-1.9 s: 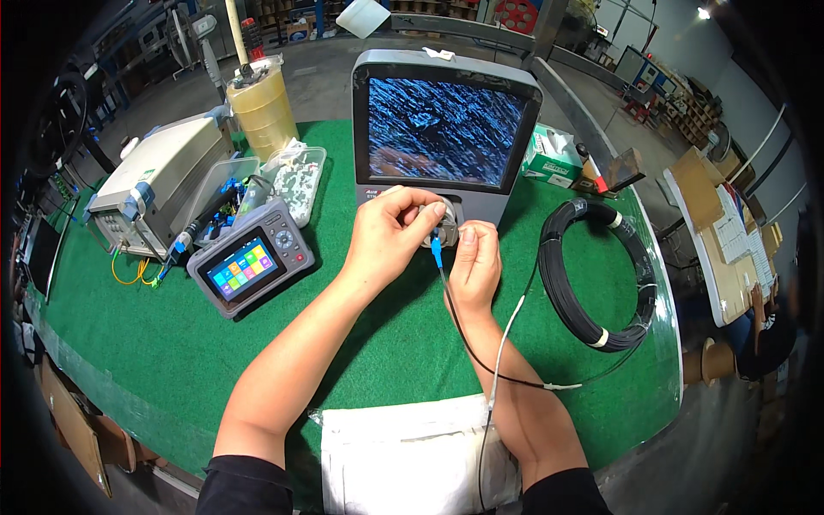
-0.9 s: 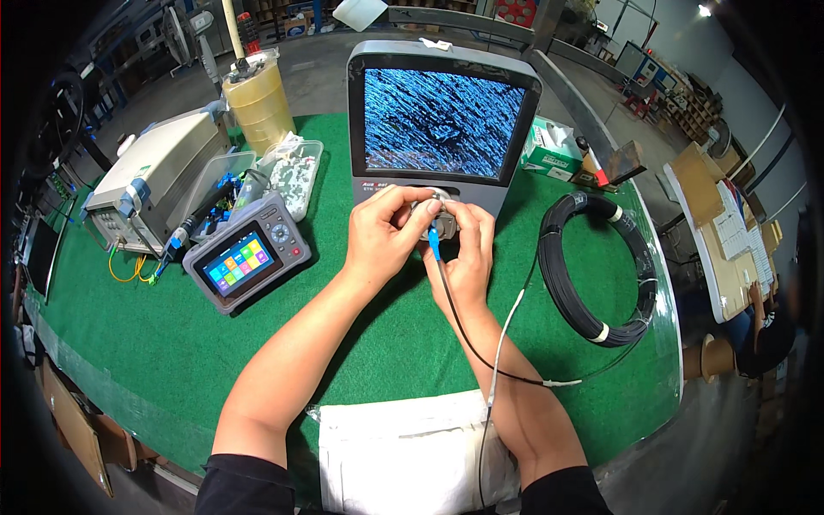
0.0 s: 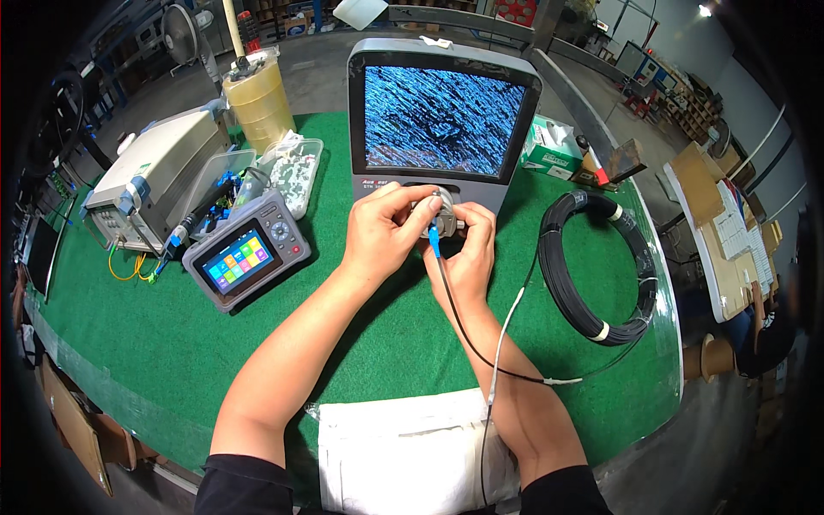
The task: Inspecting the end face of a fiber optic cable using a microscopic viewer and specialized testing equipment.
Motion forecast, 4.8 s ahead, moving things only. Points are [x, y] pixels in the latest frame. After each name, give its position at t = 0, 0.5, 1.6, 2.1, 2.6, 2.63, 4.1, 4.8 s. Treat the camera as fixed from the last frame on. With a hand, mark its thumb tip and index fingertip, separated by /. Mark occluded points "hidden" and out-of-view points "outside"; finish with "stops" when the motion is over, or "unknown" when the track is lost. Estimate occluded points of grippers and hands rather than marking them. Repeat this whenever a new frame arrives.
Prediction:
right hand: [423, 237]/[456, 210] [425, 238]/[458, 210] [464, 226]/[460, 219] [457, 232]/[463, 214] [426, 239]/[450, 198] [429, 241]/[450, 199] [464, 226]/[460, 220] [421, 238]/[458, 206]

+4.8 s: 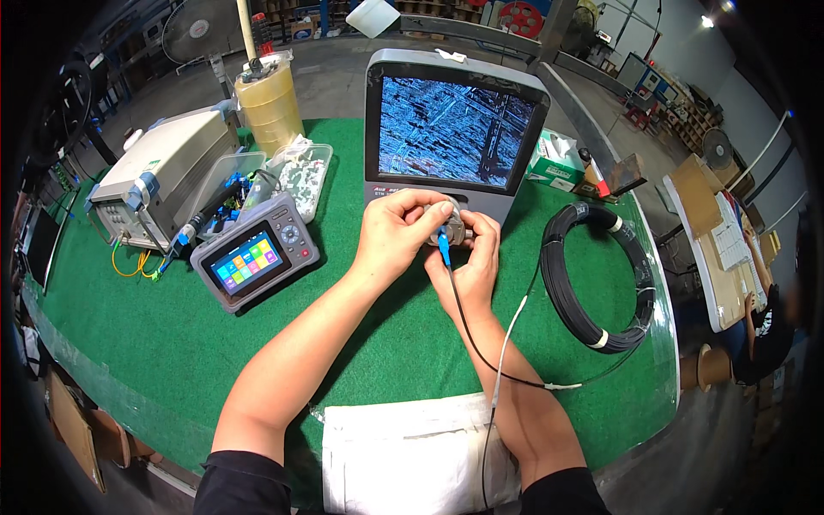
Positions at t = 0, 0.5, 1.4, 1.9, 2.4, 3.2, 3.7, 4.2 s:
right hand: [427, 245]/[464, 215] [429, 243]/[457, 209] [431, 243]/[456, 206] [435, 246]/[457, 208] [432, 244]/[456, 207] [427, 242]/[460, 211] [425, 241]/[463, 215] [447, 244]/[466, 221]

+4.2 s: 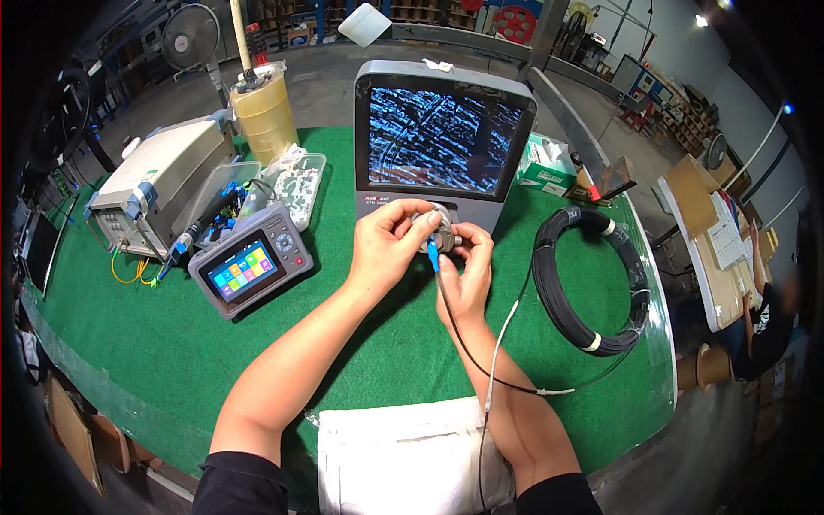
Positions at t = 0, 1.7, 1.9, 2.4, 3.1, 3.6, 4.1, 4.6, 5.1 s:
left hand: [435, 215]/[432, 210] [404, 207]/[440, 228] [402, 209]/[440, 229] [403, 215]/[440, 233] stops
right hand: [439, 250]/[458, 227] [422, 252]/[447, 215] [421, 252]/[448, 216] [419, 251]/[453, 222] stops

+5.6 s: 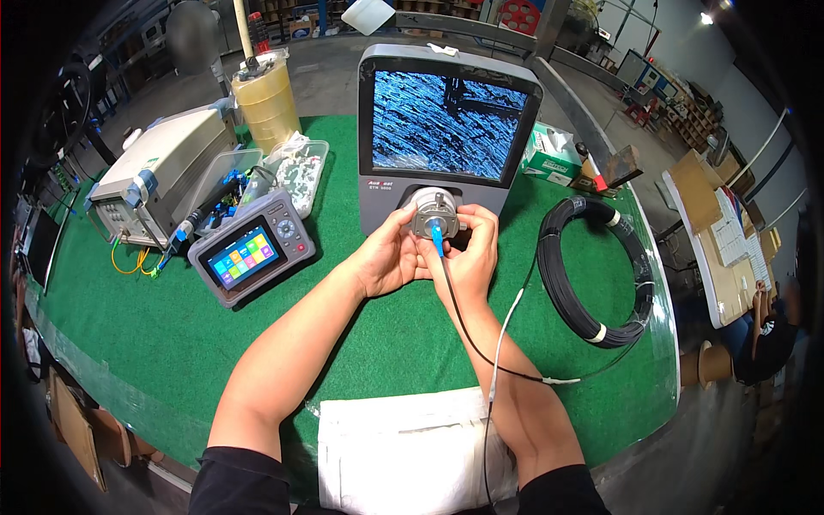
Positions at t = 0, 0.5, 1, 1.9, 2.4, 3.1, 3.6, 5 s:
left hand: [407, 201]/[447, 225] [418, 198]/[411, 230] [439, 203]/[427, 200] [435, 205]/[432, 194] [437, 204]/[434, 196] [433, 204]/[426, 198] stops
right hand: [420, 238]/[459, 217] [420, 238]/[460, 216] [420, 237]/[457, 217] [433, 241]/[459, 217] [422, 235]/[454, 205] [426, 240]/[452, 201] [428, 240]/[451, 201] [422, 237]/[456, 207]

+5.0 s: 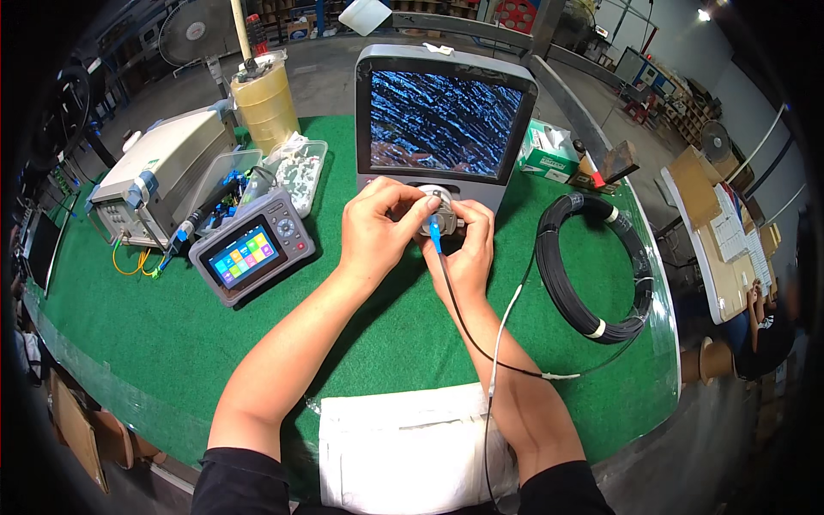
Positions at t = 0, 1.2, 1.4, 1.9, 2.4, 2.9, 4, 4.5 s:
left hand: [431, 202]/[422, 196] [431, 202]/[421, 184] [432, 203]/[423, 187] [429, 203]/[425, 188] [430, 203]/[424, 183] [430, 203]/[422, 182] [408, 195]/[453, 225] [403, 194]/[445, 219]

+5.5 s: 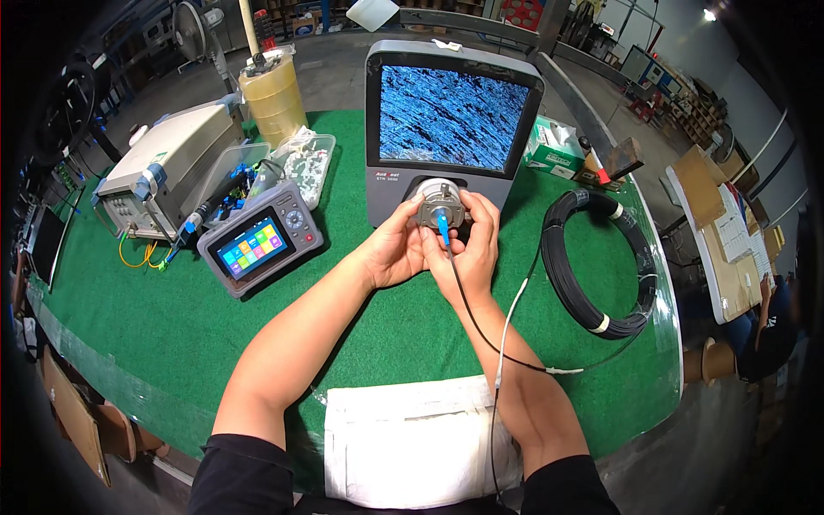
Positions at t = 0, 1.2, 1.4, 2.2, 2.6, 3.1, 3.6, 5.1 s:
black fiber optic cable with blue connector: [443, 227] [441, 250] [430, 263] [466, 446] [461, 444] [464, 445] [469, 447] [467, 455]
left hand: [411, 190]/[452, 217] [417, 187]/[459, 212] [420, 182]/[465, 213] [414, 173]/[456, 206] stops
right hand: [427, 230]/[464, 193] [431, 243]/[435, 227] [422, 272]/[424, 253] [469, 446]/[468, 437] [465, 443]/[467, 436] [469, 444]/[470, 436] [472, 443]/[473, 435] [464, 451]/[469, 441]

